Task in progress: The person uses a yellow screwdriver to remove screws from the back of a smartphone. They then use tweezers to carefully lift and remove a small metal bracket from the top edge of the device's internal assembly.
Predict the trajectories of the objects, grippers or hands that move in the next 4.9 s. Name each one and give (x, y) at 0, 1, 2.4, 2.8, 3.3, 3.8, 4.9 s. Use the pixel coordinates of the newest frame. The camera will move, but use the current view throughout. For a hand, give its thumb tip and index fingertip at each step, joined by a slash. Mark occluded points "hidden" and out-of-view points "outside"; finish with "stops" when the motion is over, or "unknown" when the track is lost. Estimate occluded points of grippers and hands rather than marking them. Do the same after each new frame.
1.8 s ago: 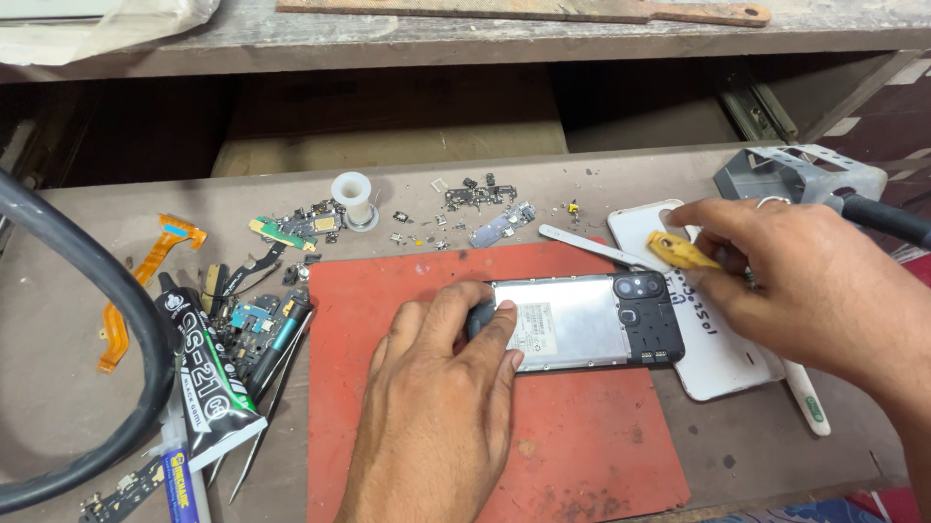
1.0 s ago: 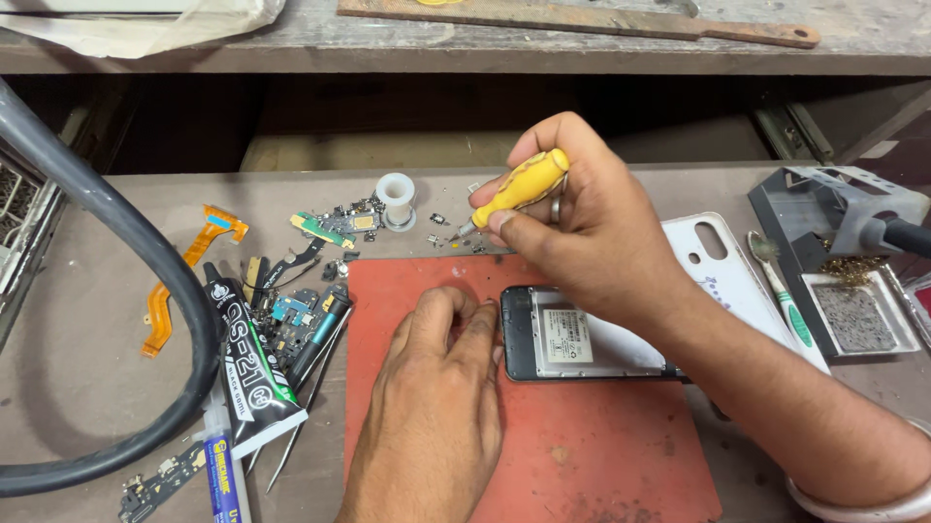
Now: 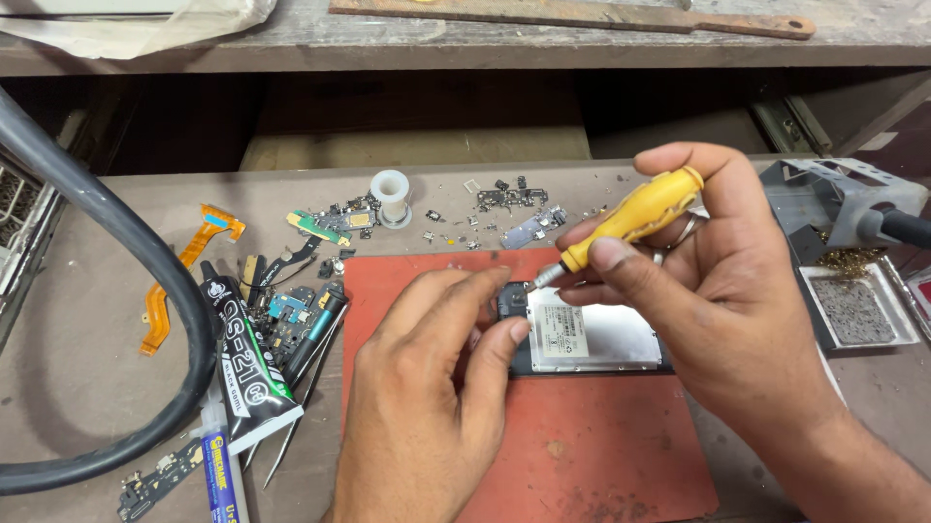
yellow screwdriver: (626, 224) (633, 246) (650, 265) (651, 264) (647, 255) (641, 259) (591, 278)
left hand: (512, 326)/(502, 275) (516, 320)/(515, 312) (527, 332)/(522, 321) (535, 340)/(518, 313) (477, 324)/(481, 312) (480, 326)/(477, 318) (521, 375)/(531, 330)
right hand: (613, 250)/(641, 166) (623, 269)/(650, 191) (613, 300)/(681, 197) (615, 296)/(684, 192) (620, 284)/(678, 187) (614, 288)/(672, 195) (585, 316)/(618, 216)

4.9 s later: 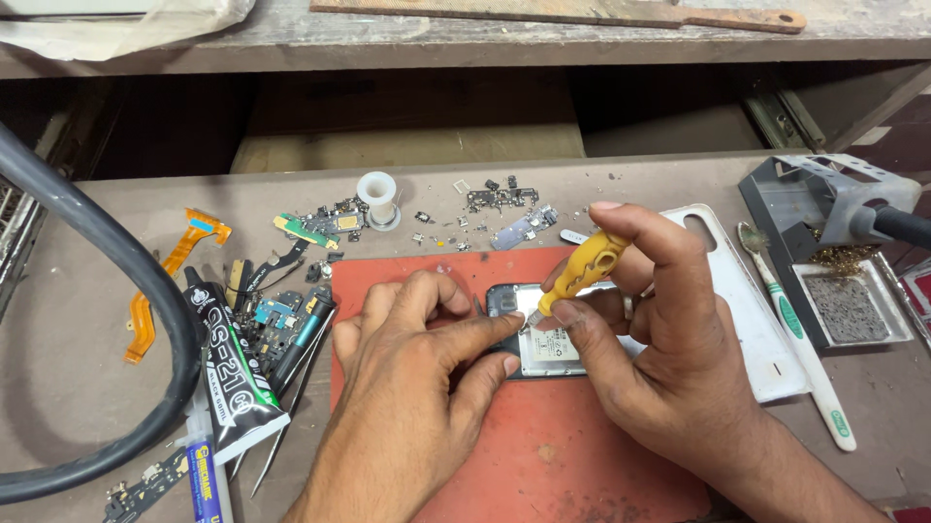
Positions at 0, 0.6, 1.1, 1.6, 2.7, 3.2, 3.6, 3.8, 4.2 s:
yellow screwdriver: (576, 275) (558, 281) (538, 278) (554, 278) (559, 281) (557, 278) (566, 283) stops
left hand: (509, 374)/(518, 328) (509, 372)/(512, 327) (512, 371)/(512, 324) (506, 374)/(510, 319) (460, 362)/(511, 317) stops
right hand: (571, 314)/(602, 211) (564, 318)/(578, 220) (567, 300)/(553, 222) (580, 272)/(585, 230) (570, 292)/(581, 235) (596, 275)/(589, 239) (579, 276)/(591, 226) (595, 277)/(593, 237) (592, 274)/(599, 229)

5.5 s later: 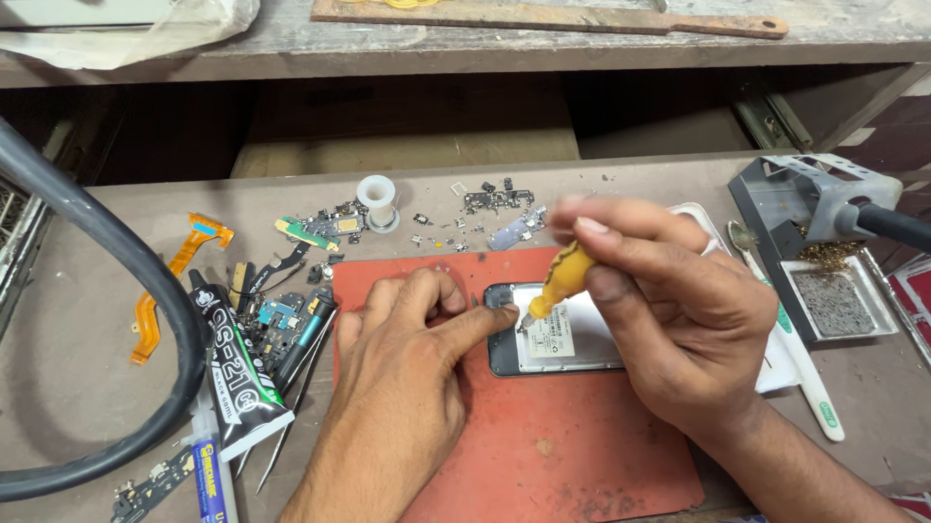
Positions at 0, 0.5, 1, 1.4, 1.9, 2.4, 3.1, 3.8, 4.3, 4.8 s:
right hand: (599, 280)/(590, 243) (576, 295)/(584, 238) (582, 273)/(587, 239) (600, 256)/(597, 225) (584, 283)/(591, 242) (595, 287)/(588, 250) (581, 293)/(590, 244) (594, 283)/(585, 248) (572, 297)/(579, 254) (552, 313)/(573, 231)

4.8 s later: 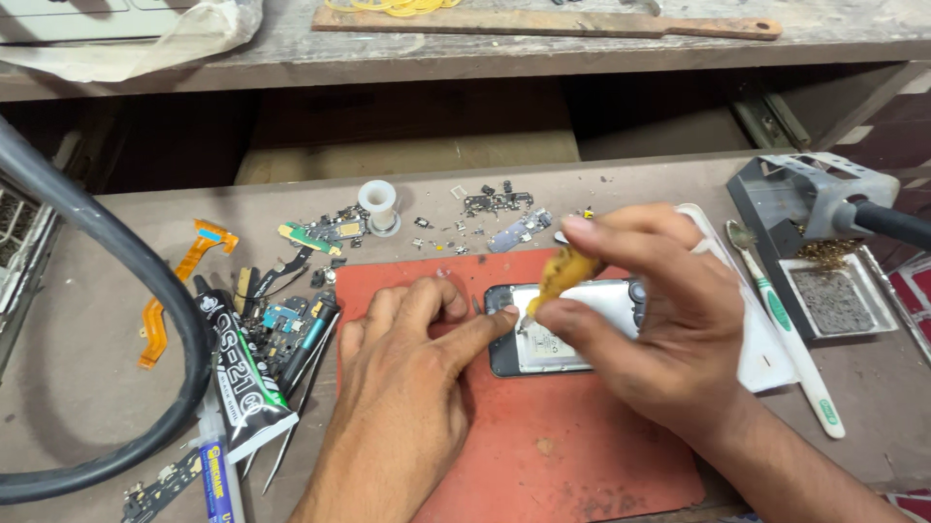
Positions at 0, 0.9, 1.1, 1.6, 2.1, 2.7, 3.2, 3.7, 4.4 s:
yellow screwdriver: (559, 278) (562, 245) (540, 243) (473, 226) (512, 220) (614, 285) (639, 283) (632, 291) (627, 292)
left hand: (455, 376)/(508, 315) (430, 345)/(418, 305) (436, 358)/(420, 306) (434, 356)/(419, 310) (438, 359)/(420, 307) (501, 329)/(500, 313) (506, 337)/(509, 315) (521, 343)/(517, 332) (522, 343)/(520, 340)
right hand: (551, 313)/(572, 231) (551, 263)/(572, 228) (532, 265)/(534, 232) (465, 241)/(463, 219) (500, 236)/(508, 194) (618, 293)/(627, 238) (614, 311)/(667, 228) (611, 311)/(661, 257) (609, 313)/(657, 253)

